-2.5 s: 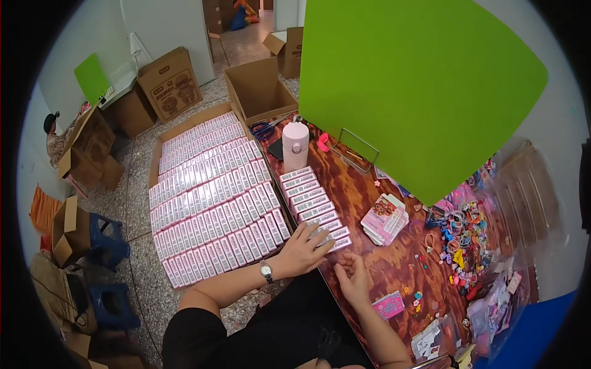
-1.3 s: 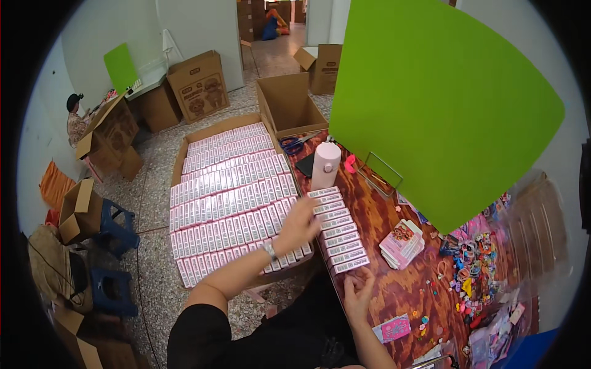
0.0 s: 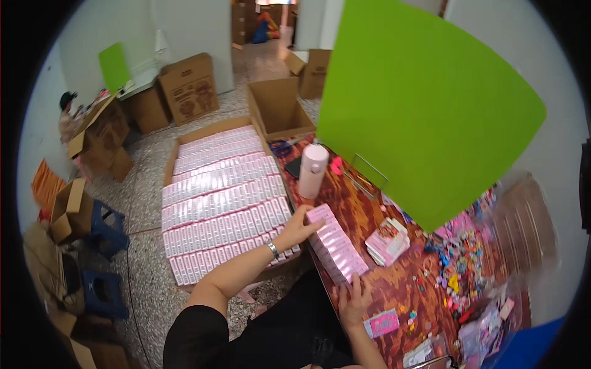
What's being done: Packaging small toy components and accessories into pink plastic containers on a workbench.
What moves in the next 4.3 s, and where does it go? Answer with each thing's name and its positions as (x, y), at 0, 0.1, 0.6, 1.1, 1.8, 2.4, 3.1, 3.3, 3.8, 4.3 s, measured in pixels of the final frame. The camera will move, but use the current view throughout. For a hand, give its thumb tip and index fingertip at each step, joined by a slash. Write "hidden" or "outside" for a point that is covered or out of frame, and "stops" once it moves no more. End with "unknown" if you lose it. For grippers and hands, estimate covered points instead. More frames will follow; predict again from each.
row of sealed pink boxes: (335, 244) (328, 241) (231, 147) (240, 156) (244, 160) (244, 154) (244, 154) (244, 154) (244, 154) hidden
small pink printed box: (384, 240) (384, 240) (384, 240) (384, 240) (384, 240) (384, 240) (380, 247) (370, 254) (348, 264) (346, 262)
left hand: (321, 223)/(313, 211) (309, 220)/(304, 210) (207, 148)/(207, 147) (218, 150)/(213, 161) (233, 167)/(213, 160) (224, 163)/(206, 155) (276, 184)/(273, 168) (339, 237)/(336, 222) (366, 280)/(362, 258) (357, 283)/(350, 241)
right hand: (342, 286)/(351, 275) (341, 282)/(348, 271) (265, 149)/(266, 138) (262, 148)/(264, 143) (265, 155)/(269, 148) (350, 245)/(356, 228) (370, 271)/(375, 257) (372, 275)/(374, 261) (337, 308)/(333, 297) (430, 297)/(449, 280)

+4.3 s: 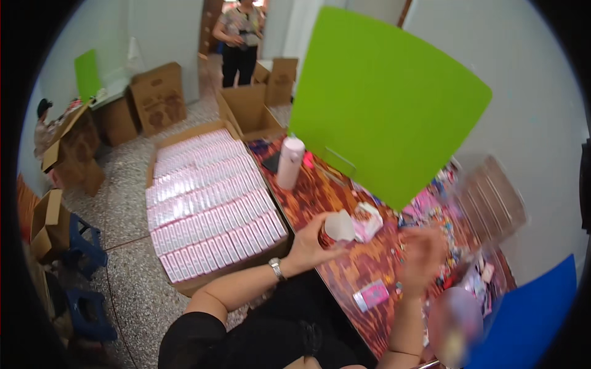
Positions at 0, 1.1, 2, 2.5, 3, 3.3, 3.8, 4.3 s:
small pink printed box: (334, 231) (368, 269) (359, 266) (360, 273) (351, 281) (349, 273) stops
left hand: (347, 251)/(335, 213) (357, 283)/(368, 260) (351, 281)/(361, 245) (351, 284)/(363, 251) (348, 297)/(359, 254) (348, 292)/(352, 255) (344, 290)/(349, 259) (347, 290)/(349, 262)
right hand: (413, 240)/(425, 223) (365, 281)/(374, 271) (365, 277)/(369, 268) (360, 283)/(370, 270) (363, 284)/(362, 275) (367, 304)/(388, 289) (376, 300)/(386, 295) (387, 293)/(390, 289)

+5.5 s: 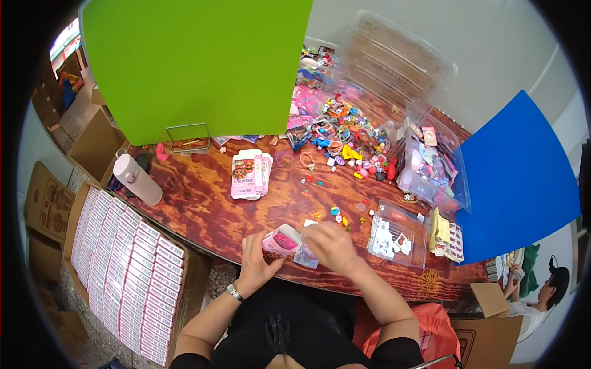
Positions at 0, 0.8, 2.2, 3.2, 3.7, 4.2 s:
small pink printed box: (281, 243) (276, 244) (263, 241) (273, 230) stops
dark red foil packet: hidden (294, 145) (283, 233) (283, 215) hidden hidden
left hand: (281, 257)/(267, 231) (283, 258)/(261, 230) (272, 260)/(266, 225) (280, 244)/(258, 220) (276, 248)/(255, 218) (283, 247)/(261, 219)
right hand: (307, 237)/(303, 227) (292, 158)/(296, 141) (288, 230)/(287, 219) (296, 218)/(297, 204) (280, 238)/(274, 225) (288, 235)/(281, 227)

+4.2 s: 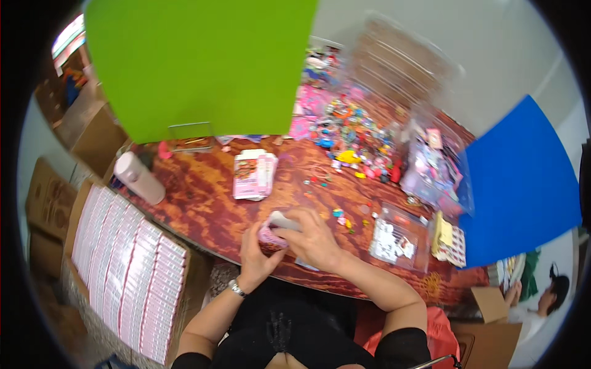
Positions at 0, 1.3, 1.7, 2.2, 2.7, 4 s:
small pink printed box: (275, 233) (295, 243) (296, 248) (296, 247) (300, 248) (296, 244)
small white sticker: hidden (395, 231) (383, 227) (395, 224) (383, 225) (302, 241)
left hand: (284, 248)/(262, 220) (298, 260)/(284, 222) (301, 262)/(288, 223) (300, 264)/(288, 224) (302, 263)/(289, 226) (301, 256)/(285, 223)
right hand: (289, 236)/(282, 229) (391, 232)/(395, 228) (381, 229)/(388, 229) (391, 224)/(392, 220) (379, 232)/(386, 228) (313, 239)/(308, 229)

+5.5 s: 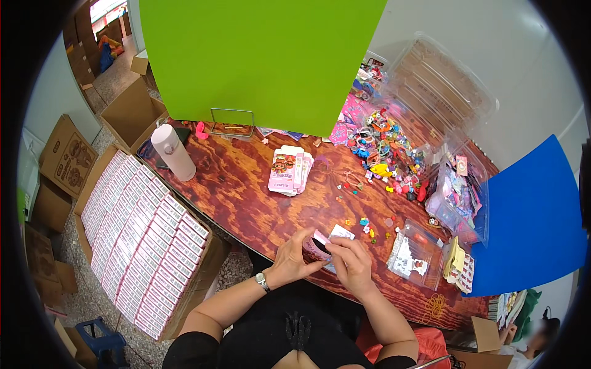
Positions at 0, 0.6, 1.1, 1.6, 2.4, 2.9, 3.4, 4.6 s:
small pink printed box: (317, 247) (317, 246) (317, 243) (315, 241) (287, 230) (196, 175) (199, 173) (195, 179)
small pink printed box: (286, 170) (286, 170) (286, 170) (286, 170) (286, 170) (286, 170) (288, 170) (294, 220)
left hand: (325, 263)/(314, 232) (322, 261)/(308, 219) (321, 258)/(302, 218) (315, 258)/(299, 217) (284, 242)/(273, 207) (191, 179)/(191, 167) (196, 181)/(191, 170) (303, 235)/(281, 206)
right hand: (334, 249)/(333, 241) (327, 247)/(326, 235) (331, 248)/(330, 234) (317, 249)/(322, 226) (309, 242)/(313, 217) (337, 250)/(345, 225) (286, 196)/(290, 175) (302, 233)/(304, 223)

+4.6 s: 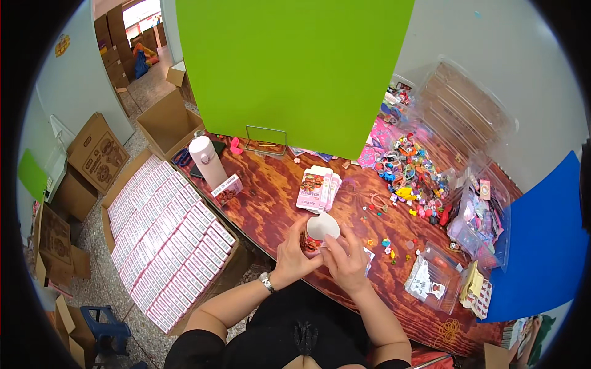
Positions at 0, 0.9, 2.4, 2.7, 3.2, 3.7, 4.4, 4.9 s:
small pink printed box: (319, 235) (322, 246) (323, 251) (324, 252) (325, 253) (331, 253) (328, 251) (327, 249)
lilac illustrated card: hidden hidden (358, 264) (358, 264) (345, 244) (342, 248) (328, 249) (328, 249)
left hand: (326, 250)/(308, 221) (324, 259)/(317, 225) (326, 270)/(317, 237) (328, 271)/(318, 241) (331, 268)/(318, 244) (329, 268)/(320, 241) stops
right hand: (325, 249)/(328, 238) (332, 249)/(332, 240) (355, 275)/(362, 250) (359, 268)/(369, 250) (365, 246)/(368, 239) (352, 260)/(348, 249) (393, 217)/(393, 206) (373, 189)/(375, 187)

